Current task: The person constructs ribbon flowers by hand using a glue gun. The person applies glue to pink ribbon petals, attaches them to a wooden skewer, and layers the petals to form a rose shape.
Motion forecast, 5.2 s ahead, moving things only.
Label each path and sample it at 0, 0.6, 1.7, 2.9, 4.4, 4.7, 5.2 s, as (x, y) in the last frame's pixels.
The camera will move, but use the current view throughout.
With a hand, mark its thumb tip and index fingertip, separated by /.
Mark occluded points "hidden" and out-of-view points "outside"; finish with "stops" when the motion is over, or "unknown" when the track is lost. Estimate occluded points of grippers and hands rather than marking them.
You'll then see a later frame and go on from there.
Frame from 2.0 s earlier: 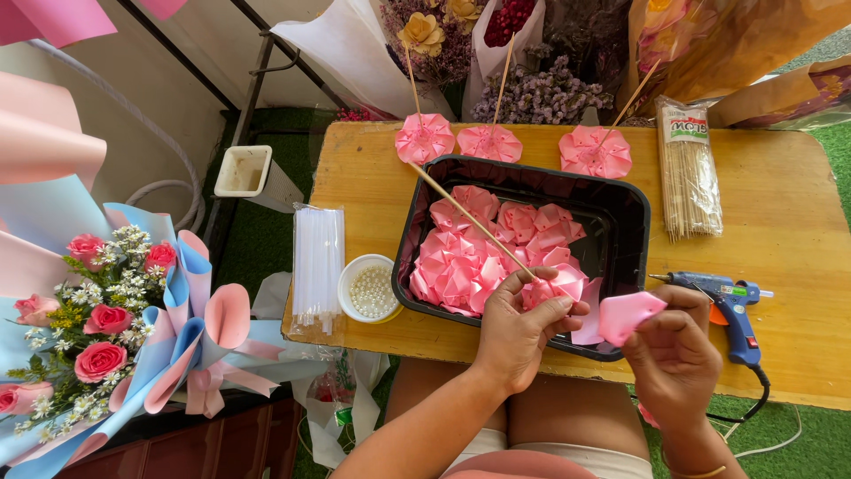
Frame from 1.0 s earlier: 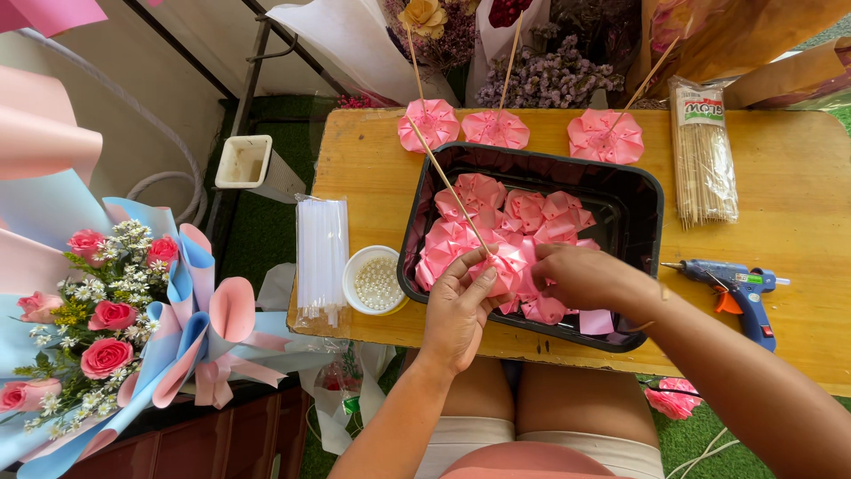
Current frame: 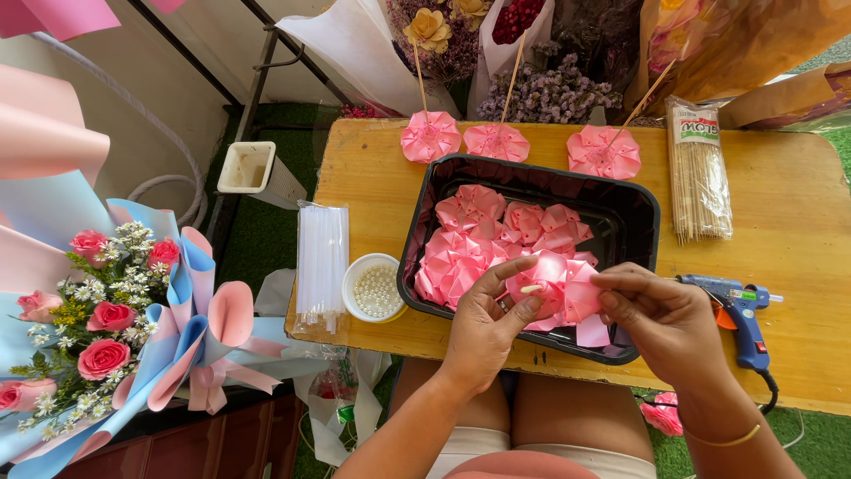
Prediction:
pink ribbon flower on a wooden skewer: (545, 289) (555, 292) (547, 287) (538, 285) (473, 218) (482, 222) (490, 228)
left hand: (544, 307)/(536, 267) (553, 307)/(549, 277) (553, 308)/(544, 267) (544, 297)/(535, 266) (487, 229)/(470, 199) (500, 233)/(479, 199) (521, 257)/(495, 206)
right hand: (604, 308)/(593, 292) (600, 305)/(601, 302) (586, 305)/(575, 295) (550, 304)/(551, 298) (549, 274)/(544, 263) (516, 274)/(509, 264) (543, 248)/(543, 251)

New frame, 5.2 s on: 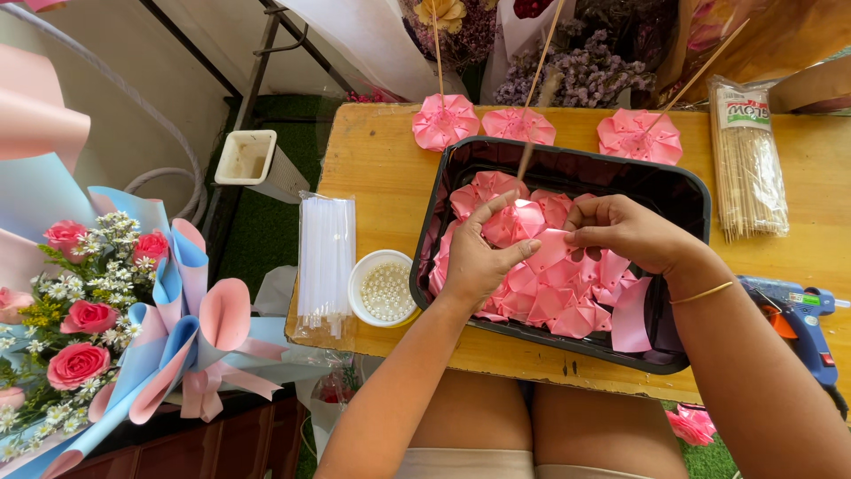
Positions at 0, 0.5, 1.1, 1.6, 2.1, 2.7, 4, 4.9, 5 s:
pink ribbon flower on a wooden skewer: (512, 224) (514, 239) (498, 236) (507, 238) (547, 247) (546, 249) (581, 281) (589, 296) (594, 301)
blue hot glue gun: (795, 303) (795, 303) (795, 303) (795, 303) (784, 283) (725, 282) (806, 322) stops
black plastic tray of pink petals: (562, 250) (584, 260) (594, 291) (554, 258) stops
pink ribbon petal: (551, 249) (552, 255) (528, 247) (541, 248) (586, 259) (588, 266) (626, 300) (663, 317) (645, 315)
left hand: (547, 256)/(517, 200) (539, 259)/(528, 218) (521, 254)/(501, 215) (533, 258)/(510, 216) (575, 268)/(550, 219) (573, 274)/(553, 225) (598, 311)/(593, 256) (580, 297)/(576, 267) (586, 309)/(574, 266)
right hand: (569, 247)/(569, 250) (622, 233)/(623, 209) (741, 281)/(776, 255) (771, 338)/(839, 331) (716, 339)/(770, 333) (700, 318)/(740, 327) (746, 333)/(776, 309) (663, 347)/(671, 346) (651, 352)/(657, 348)

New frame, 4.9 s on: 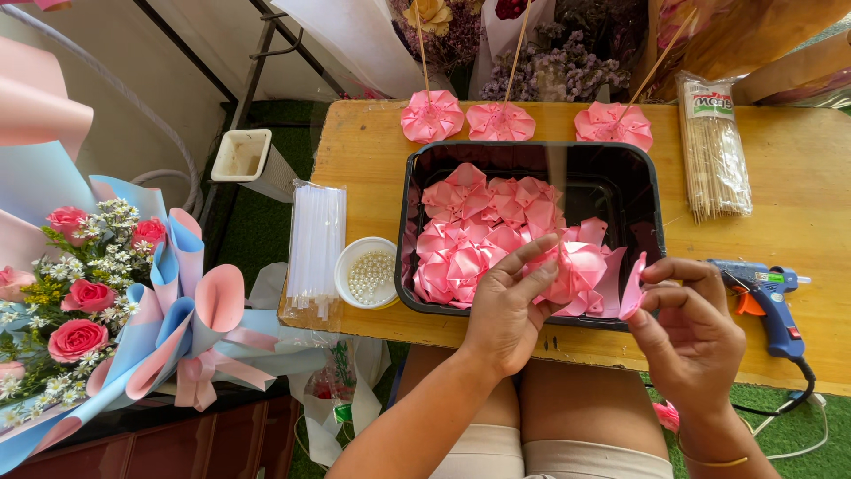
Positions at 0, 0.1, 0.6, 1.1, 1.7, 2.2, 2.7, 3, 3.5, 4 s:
pink ribbon flower on a wooden skewer: (566, 271) (570, 275) (572, 280) (568, 276) (567, 275) (565, 275) (543, 226) (504, 211) (464, 213) (459, 215)
pink ribbon petal: (633, 286) (616, 285) (600, 281) hidden hidden hidden hidden hidden hidden hidden
left hand: (558, 272)/(554, 246) (563, 283)/(552, 244) (571, 298)/(565, 259) (575, 298)/(569, 259) (574, 298)/(567, 261) (575, 297)/(562, 265) (554, 230)/(552, 191) (510, 215)/(504, 179) (485, 231)/(457, 186) (491, 241)/(454, 187)
right hand: (634, 314)/(641, 313) (622, 318)/(627, 315) (591, 313)/(597, 318) (587, 309)/(584, 300) (580, 297)/(587, 288) (571, 296)/(581, 270) (539, 242)/(554, 214) (534, 247)/(554, 178) (507, 276)/(507, 271) (515, 269)/(506, 262)

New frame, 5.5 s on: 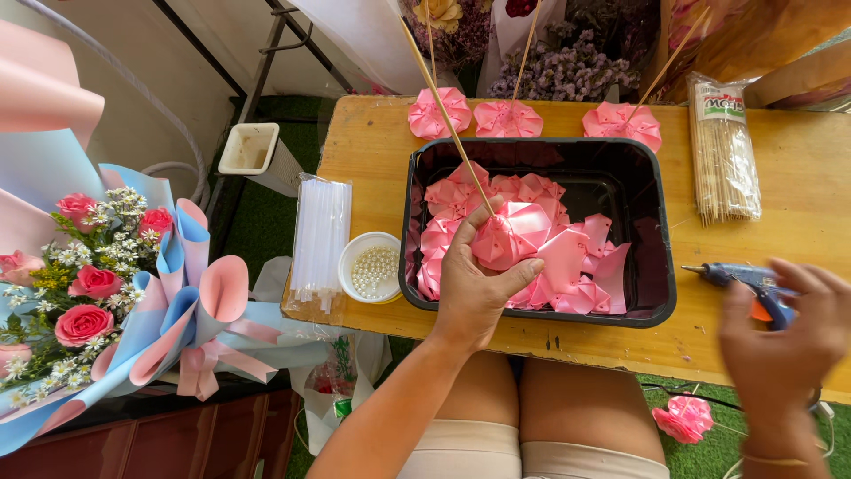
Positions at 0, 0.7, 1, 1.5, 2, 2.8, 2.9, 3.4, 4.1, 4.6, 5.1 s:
pink ribbon flower on a wooden skewer: (509, 234) (513, 231) (517, 232) (527, 241) (534, 247) (562, 255) (565, 260) (553, 273) (562, 278) (565, 275) (571, 258)
blue hot glue gun: (758, 282) (788, 268) (716, 276) (714, 261) (730, 251) (769, 278) stops
pink ribbon petal: (562, 255) (562, 256) (565, 258) (573, 267) (577, 275) (609, 284) (612, 289) (629, 294) (594, 284) hidden hidden
left hand: (542, 272)/(504, 212) (545, 264)/(509, 206) (549, 266)/(516, 208) (556, 275)/(528, 212) (563, 284)/(537, 221) (580, 294)/(562, 233) (589, 298)/(565, 236) (537, 271)/(536, 247) (557, 288)/(550, 251) (564, 287)/(559, 249) (569, 268)/(568, 232)
right hand: (744, 290)/(777, 269) (716, 321)/(772, 303) (692, 316)/(740, 308) (698, 303)/(734, 297) (711, 295)/(748, 293) (644, 324)/(655, 298) (610, 333)/(615, 307) (624, 324)/(633, 322) (584, 311)/(591, 318) (580, 300)/(585, 287) (565, 291)/(587, 251)

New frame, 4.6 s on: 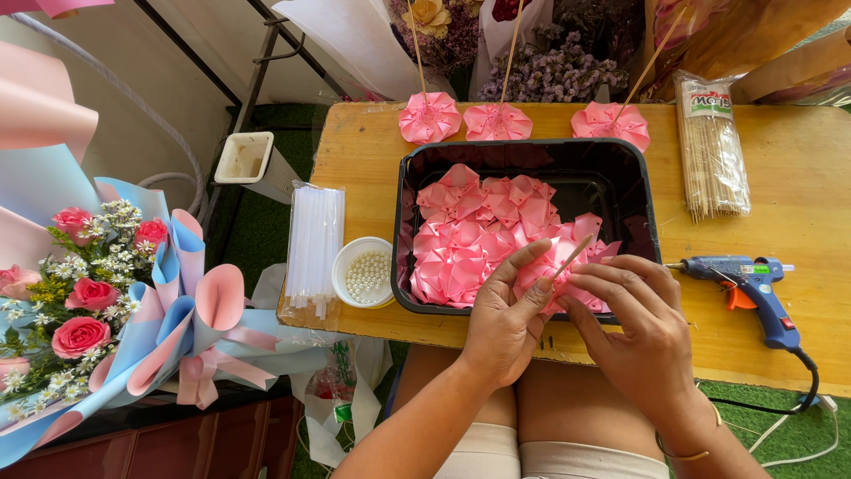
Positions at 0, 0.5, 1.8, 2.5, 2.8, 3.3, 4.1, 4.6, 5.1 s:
pink ribbon flower on a wooden skewer: (552, 275) (558, 259) (559, 212) (569, 214) stops
blue hot glue gun: (747, 275) (747, 275) (747, 275) (747, 275) (742, 279) (786, 272) (652, 283) (678, 262) (767, 281)
pink ribbon petal: hidden hidden hidden (497, 238) (478, 225) (492, 253) (530, 271) (536, 287) (535, 294)
left hand: (551, 288)/(546, 250) (555, 269)/(553, 234) (535, 231)/(513, 150) (466, 242)/(484, 236) (480, 257)/(484, 250) (485, 259)/(487, 233) (523, 288)/(534, 257) (527, 301)/(539, 274) (526, 308)/(515, 276)
right hand: (566, 300)/(570, 287) (552, 291)/(571, 251) (593, 168)/(595, 171) (792, 256)/(783, 262) (750, 326)/(778, 306) (747, 333)/(772, 310) (640, 325)/(676, 299) (662, 303)/(693, 301) (736, 316)/(779, 318)

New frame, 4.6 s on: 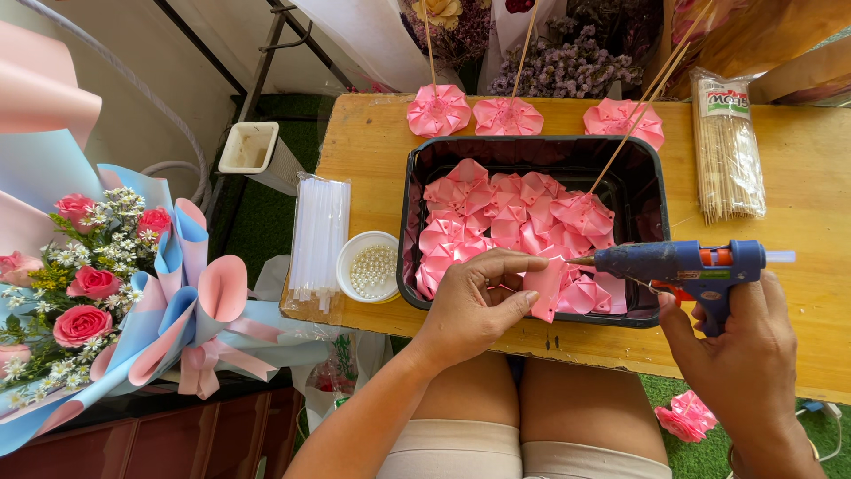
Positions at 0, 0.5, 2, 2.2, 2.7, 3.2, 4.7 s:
pink ribbon flower on a wooden skewer: (582, 214) (582, 214) (582, 214) (582, 214) (552, 252) (537, 272) (545, 274)
blue hot glue gun: (698, 267) (782, 286) (775, 289) stops
pink ribbon petal: (545, 287) (544, 294) (672, 73) (759, 83) (684, 127) (634, 221) (582, 276)
left hand: (535, 302)/(548, 275) (534, 309)/(524, 275) (483, 326)/(518, 326) (491, 325)/(501, 334) (517, 282)/(514, 243) (537, 290)/(530, 249) (549, 296)/(542, 255)
right hand: (672, 307)/(705, 306) (745, 320)/(789, 324) (644, 89)/(656, 97) (726, 92)/(747, 88) (659, 188)/(674, 142) (638, 254)/(644, 256) (562, 303)/(568, 261)

